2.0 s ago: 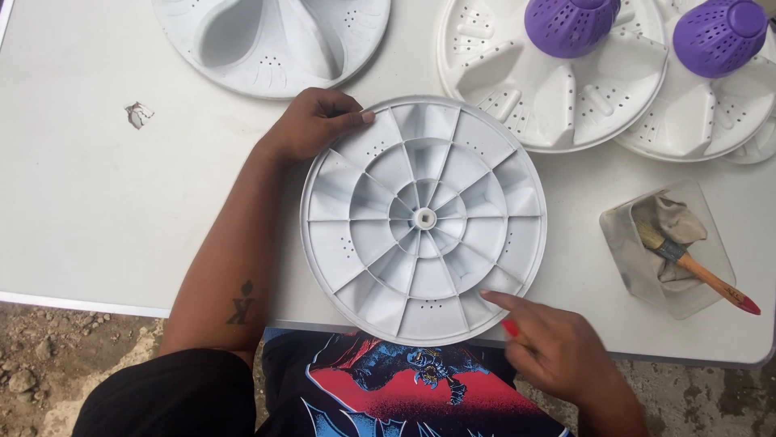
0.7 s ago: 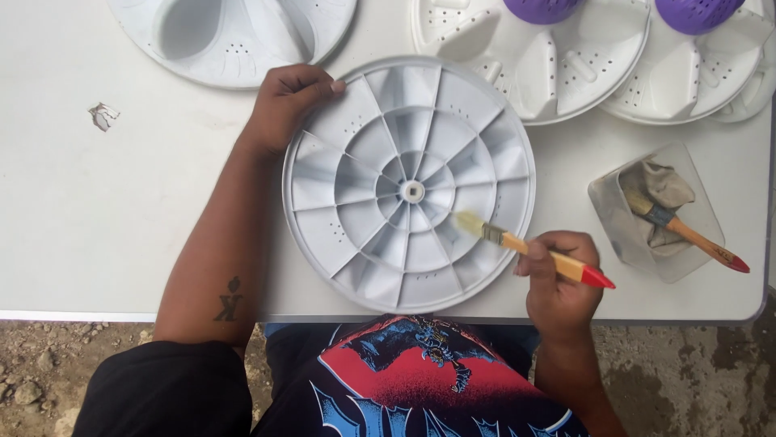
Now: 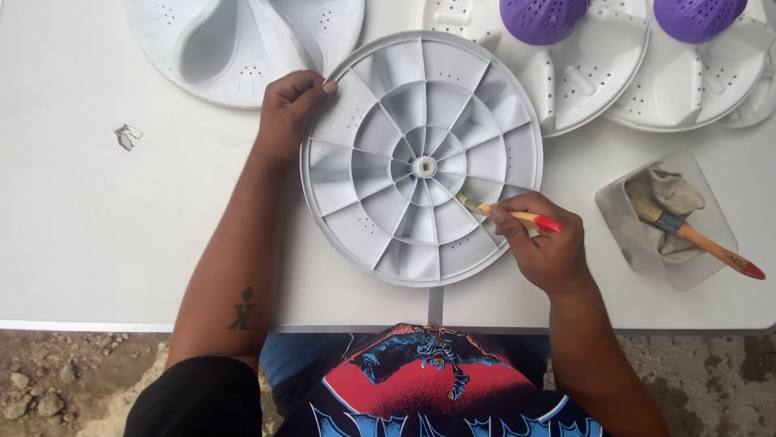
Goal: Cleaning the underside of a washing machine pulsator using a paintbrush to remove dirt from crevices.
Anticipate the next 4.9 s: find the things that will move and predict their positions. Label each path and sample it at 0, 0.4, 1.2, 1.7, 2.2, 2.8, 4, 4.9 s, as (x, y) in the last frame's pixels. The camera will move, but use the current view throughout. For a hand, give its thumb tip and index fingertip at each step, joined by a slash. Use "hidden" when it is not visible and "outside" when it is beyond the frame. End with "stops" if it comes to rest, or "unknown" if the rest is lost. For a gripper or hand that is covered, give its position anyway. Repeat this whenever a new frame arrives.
grey washing machine pulsator: (422, 163) (426, 173) (428, 183) (425, 183) (424, 185) (418, 196) (416, 197) (414, 202)
thin wooden paintbrush with red tip: (507, 215) (500, 234) (520, 239) (544, 222) (507, 146) (558, 158) (543, 154) (555, 149)
left hand: (335, 91)/(326, 107) (338, 95)/(335, 105) (343, 102)/(325, 124) (340, 101)/(327, 118) (336, 105)/(334, 112) stops
right hand: (499, 218)/(502, 217) (483, 235)/(484, 229) (509, 243)/(518, 232) (541, 231)/(537, 214) (506, 133)/(499, 145) (582, 145)/(568, 150) (537, 142)/(540, 152) (571, 132)/(551, 147)

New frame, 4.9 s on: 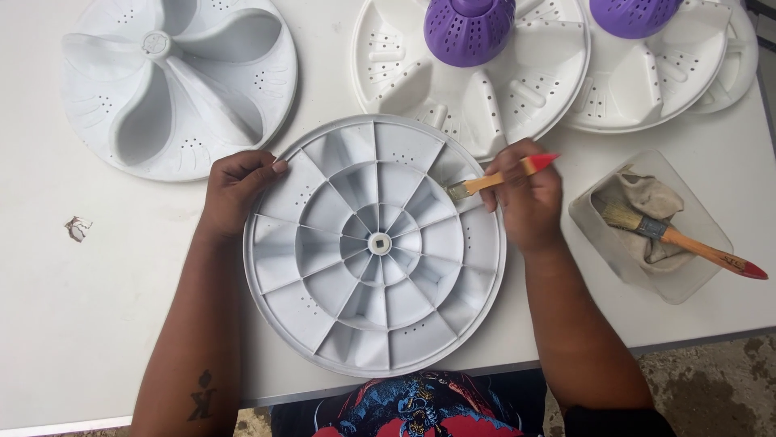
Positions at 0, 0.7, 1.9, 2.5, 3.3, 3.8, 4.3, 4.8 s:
thin wooden paintbrush with red tip: (497, 178) (470, 172) (444, 148) (476, 156) (493, 168) (471, 161) (445, 172) (378, 187)
right hand: (509, 159)/(494, 176) (481, 195)/(475, 177) (467, 134)/(450, 140) (506, 144)/(487, 150) (514, 157)/(500, 163) (486, 162)/(480, 155) (465, 169)/(456, 164) (387, 206)/(385, 194)

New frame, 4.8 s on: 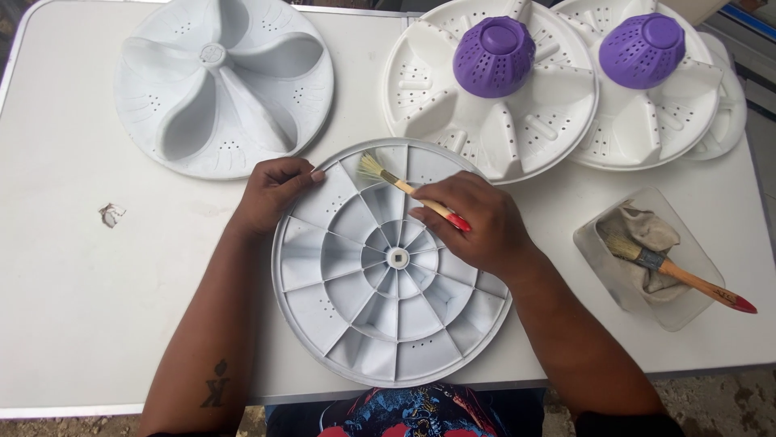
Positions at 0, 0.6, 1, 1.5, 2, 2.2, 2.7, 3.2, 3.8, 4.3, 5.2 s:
thin wooden paintbrush with red tip: (413, 193) (411, 161) (408, 173) (407, 170) (429, 168) (401, 174) (434, 206) (395, 220) stops
right hand: (421, 211)/(418, 199) (417, 155)/(428, 149) (408, 165)/(413, 166) (407, 159)/(418, 166) (434, 174)/(436, 171) (400, 170)/(408, 173) (435, 184)/(439, 200) (386, 224)/(395, 221) (395, 225)/(393, 211) (394, 226)/(389, 216) (394, 228)/(389, 224)

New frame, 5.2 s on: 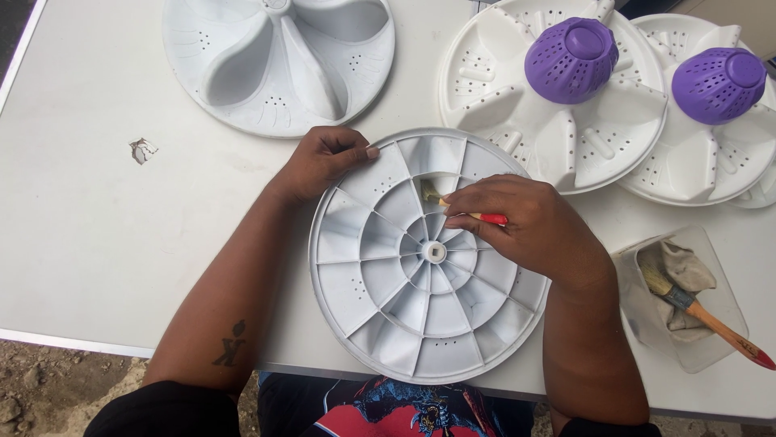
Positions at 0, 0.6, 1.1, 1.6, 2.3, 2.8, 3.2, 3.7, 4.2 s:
grey washing machine pulsator: (433, 254) (431, 253) (431, 261) (430, 260) (432, 260) (442, 264) (441, 271) (434, 260) (434, 259)
thin wooden paintbrush with red tip: (461, 209) (459, 213) (458, 212) (456, 212) (488, 191) (471, 231) (522, 190) (497, 306) (546, 333)
left hand: (372, 150)/(373, 157) (372, 151)/(373, 158) (374, 156)/(375, 162) (376, 156)/(376, 164) (376, 154)/(375, 150) (386, 159)/(403, 142) (344, 163)/(351, 134) (311, 260)/(283, 295) (313, 282)/(303, 304)
right hand: (452, 219)/(447, 214) (451, 220)/(445, 216) (448, 219)/(447, 214) (443, 219)/(441, 217) (478, 222)/(475, 207) (480, 245)/(476, 227) (512, 190)/(513, 177) (510, 343)/(503, 307) (569, 367)/(553, 330)

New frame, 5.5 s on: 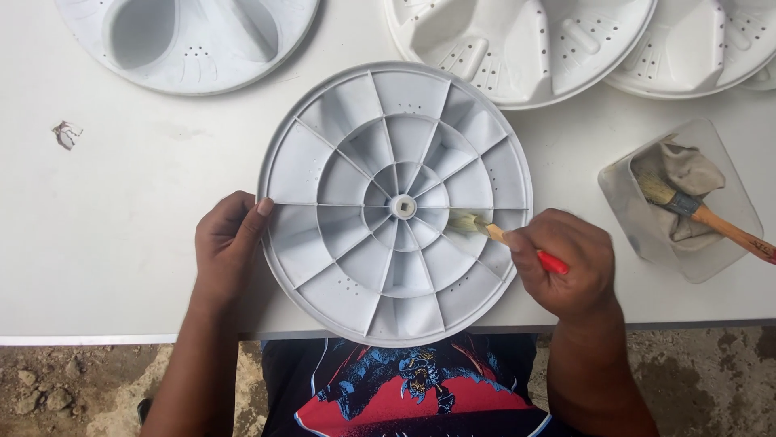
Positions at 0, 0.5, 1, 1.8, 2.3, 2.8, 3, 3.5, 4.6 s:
thin wooden paintbrush with red tip: (507, 239) (530, 244) (462, 233) (431, 198) (456, 201) (447, 178) (479, 171) (476, 170) (420, 186)
left hand: (261, 202)/(270, 223) (257, 198)/(267, 218) (258, 199)/(268, 219) (264, 199)/(254, 229) (262, 203)/(268, 223) (265, 204)/(270, 225) (265, 203)/(271, 225) (270, 204)/(262, 230) (268, 206)/(275, 225)
right hand: (510, 242)/(505, 247) (570, 254)/(544, 244) (457, 242)/(456, 241) (391, 199)/(451, 206) (427, 175)/(465, 202) (420, 163)/(467, 181) (451, 150)/(498, 178) (458, 157)/(492, 176) (403, 151)/(434, 187)

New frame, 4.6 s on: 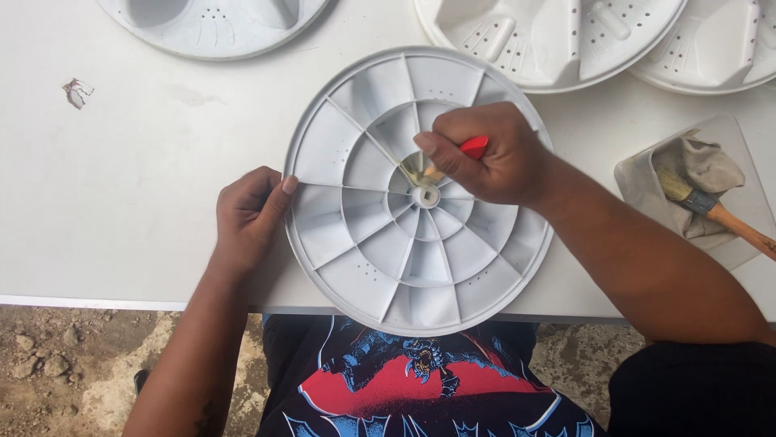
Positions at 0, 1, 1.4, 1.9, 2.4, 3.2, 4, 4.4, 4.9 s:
grey washing machine pulsator: (423, 193) (419, 192) (419, 190) (423, 198) (417, 204) (398, 186) (354, 130) (396, 114) (385, 158)
thin wooden paintbrush with red tip: (446, 163) (464, 197) (442, 233) (450, 248) (487, 215) (596, 215) (554, 212) (576, 195) (522, 201)
left hand: (285, 178)/(290, 198) (282, 180)/(286, 202) (280, 179)/(284, 202) (284, 181)/(286, 204) (281, 180)/(281, 204) (222, 172)/(230, 195) (195, 208)/(162, 191) (240, 154)/(202, 111) (258, 145)/(234, 118)
right hand: (432, 125)/(459, 165) (434, 193)/(474, 215) (424, 251)/(459, 254) (429, 255)/(452, 261) (506, 198)/(491, 208) (549, 204)/(554, 204) (507, 201)/(549, 183) (536, 178)/(543, 153) (501, 194)/(508, 188)

